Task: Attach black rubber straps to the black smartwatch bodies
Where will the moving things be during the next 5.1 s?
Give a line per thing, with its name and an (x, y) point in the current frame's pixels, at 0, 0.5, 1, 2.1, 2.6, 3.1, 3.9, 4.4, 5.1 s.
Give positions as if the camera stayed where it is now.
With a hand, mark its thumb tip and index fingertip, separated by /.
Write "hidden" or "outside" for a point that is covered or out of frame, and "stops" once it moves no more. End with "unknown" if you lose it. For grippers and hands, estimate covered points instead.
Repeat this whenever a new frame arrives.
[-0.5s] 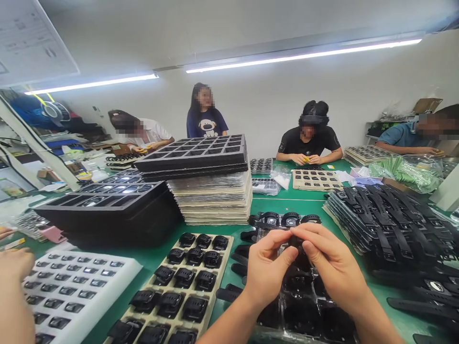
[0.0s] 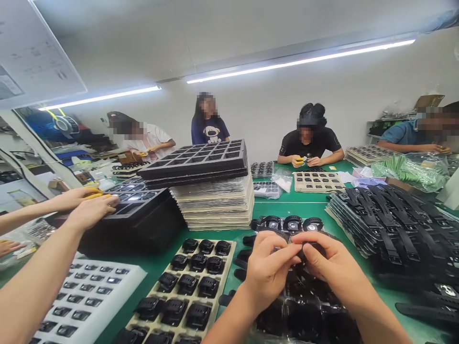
black smartwatch with strap: (304, 253) (303, 254) (305, 263) hidden hidden hidden hidden hidden hidden
black smartwatch with strap: hidden hidden hidden (243, 253) (253, 253) hidden hidden (306, 250) (306, 251)
left hand: (294, 257)/(304, 248) (294, 257)/(303, 254) (279, 264)/(290, 264) (228, 252)/(233, 256) (238, 251)/(245, 256) (247, 226)/(266, 234) (274, 229)/(282, 242) (294, 246)/(293, 263) (301, 264)/(303, 250)
right hand: (298, 247)/(289, 243) (293, 251)/(293, 244) (313, 247)/(313, 242) (296, 239)/(300, 236) (294, 229)/(300, 227) (309, 245)/(292, 248) (312, 224)/(300, 229) (312, 229)/(312, 237) (311, 234)/(313, 236)

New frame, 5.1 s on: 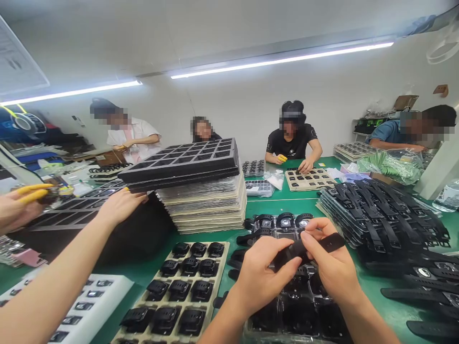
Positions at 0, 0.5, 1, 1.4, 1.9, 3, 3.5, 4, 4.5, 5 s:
black smartwatch with strap: (298, 251) (280, 252) (283, 264) (287, 262) (280, 254) (291, 263) (311, 280) (315, 277) (320, 275) (308, 248)
left hand: (294, 261)/(296, 247) (269, 236)/(282, 231) (289, 257)/(301, 243) (292, 262)/(301, 245) (279, 248)/(288, 235) (296, 259)/(307, 274) (307, 263)/(318, 285) (307, 271)/(313, 292) (308, 267)/(315, 290) (298, 253)/(300, 251)
right hand: (303, 231)/(305, 232) (330, 243)/(287, 240) (303, 245)/(292, 239) (301, 245)/(284, 240) (293, 245)/(288, 247) (291, 243)/(282, 257) (315, 222)/(312, 231) (318, 216)/(314, 225) (318, 215)/(314, 224) (298, 237)/(296, 220)

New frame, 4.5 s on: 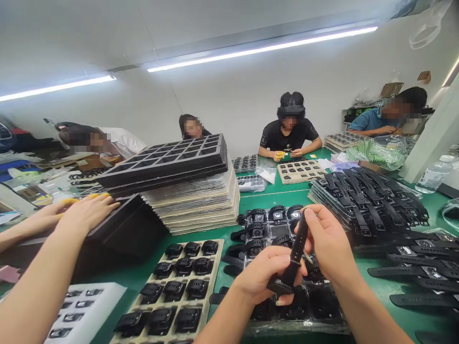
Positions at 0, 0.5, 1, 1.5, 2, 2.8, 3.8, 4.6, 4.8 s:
black smartwatch with strap: (288, 272) (281, 244) (277, 241) (265, 251) (269, 252) (270, 250) (281, 254) (270, 246) (265, 248)
left hand: (295, 259)/(303, 279) (286, 245)/(289, 243) (275, 255)/(284, 243) (266, 248)/(276, 249) (263, 251)/(278, 244) (284, 255)/(285, 238) (284, 258)/(286, 242) (264, 242)/(269, 236) (264, 241)/(267, 235)
right hand: (304, 207)/(302, 216) (285, 230)/(284, 213) (285, 228)/(277, 232) (272, 257)/(260, 231) (266, 263)/(266, 255) (279, 246)/(274, 243) (303, 244)/(290, 244) (290, 241)/(288, 239) (281, 247)/(275, 247)

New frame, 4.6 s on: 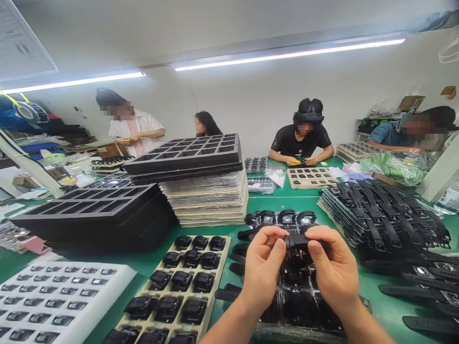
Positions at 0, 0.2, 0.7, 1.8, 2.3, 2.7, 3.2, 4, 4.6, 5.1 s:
black smartwatch with strap: (296, 244) (290, 245) (293, 241) (298, 241) (304, 253) (306, 254) (311, 263) (289, 232) stops
left hand: (283, 240)/(285, 237) (282, 240)/(283, 235) (289, 243)/(287, 232) (290, 244)/(293, 232) (290, 250)/(304, 242) (292, 254)/(308, 245) (284, 267)/(297, 267) (203, 247)/(207, 252) (243, 304)/(239, 295) (251, 322)/(248, 306)
right hand: (307, 244)/(305, 241) (298, 248)/(293, 248) (299, 242)/(295, 237) (296, 248)/(291, 220) (297, 239)/(291, 238) (292, 246)/(291, 243) (314, 252)/(312, 250) (316, 223)/(313, 222) (326, 253)/(332, 263) (325, 256)/(333, 261)

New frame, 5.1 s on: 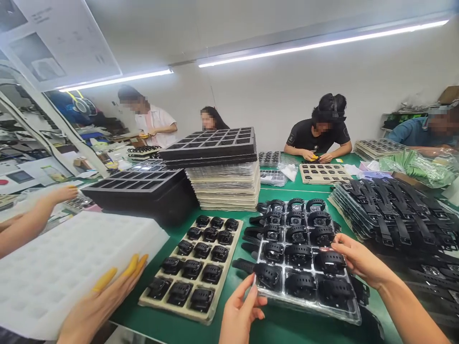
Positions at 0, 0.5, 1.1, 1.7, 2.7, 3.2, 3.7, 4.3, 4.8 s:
black smartwatch with strap: (319, 219) (301, 225) (218, 231) stops
black smartwatch with strap: (296, 219) (274, 216) (200, 229) (204, 231) (203, 228) stops
clear plastic watch tray: (299, 254) (272, 259) (186, 264) (189, 265) (189, 258) stops
black smartwatch with strap: hidden hidden (324, 297) (324, 297) (332, 297) (333, 304) (291, 266) (305, 245) (307, 260)
left hand: (257, 284)/(255, 275) (197, 295)/(199, 280) (126, 298)/(121, 296) (131, 291)/(133, 289) (272, 281)/(268, 275) (274, 293)/(266, 280) (287, 259)/(276, 247) (288, 247)/(300, 231) unknown

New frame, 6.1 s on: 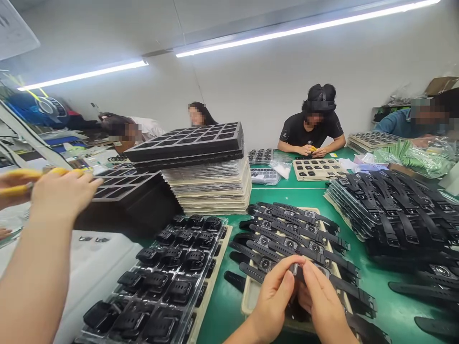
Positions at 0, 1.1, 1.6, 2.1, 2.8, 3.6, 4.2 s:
black smartwatch with strap: (296, 277) (298, 296) (312, 313) (313, 311) (303, 273) (291, 278) (296, 283)
left hand: (292, 274)/(304, 262) (302, 272)/(298, 292) (317, 292)/(329, 325) (322, 294)/(330, 329) (301, 277)/(309, 262) (288, 268)/(295, 274) (286, 276)/(293, 264)
right hand: (304, 272)/(294, 262) (298, 265)/(290, 269) (325, 240)/(322, 252) (325, 240)/(322, 250) (302, 261)/(296, 260) (292, 279)/(282, 255) (287, 281)/(282, 279)

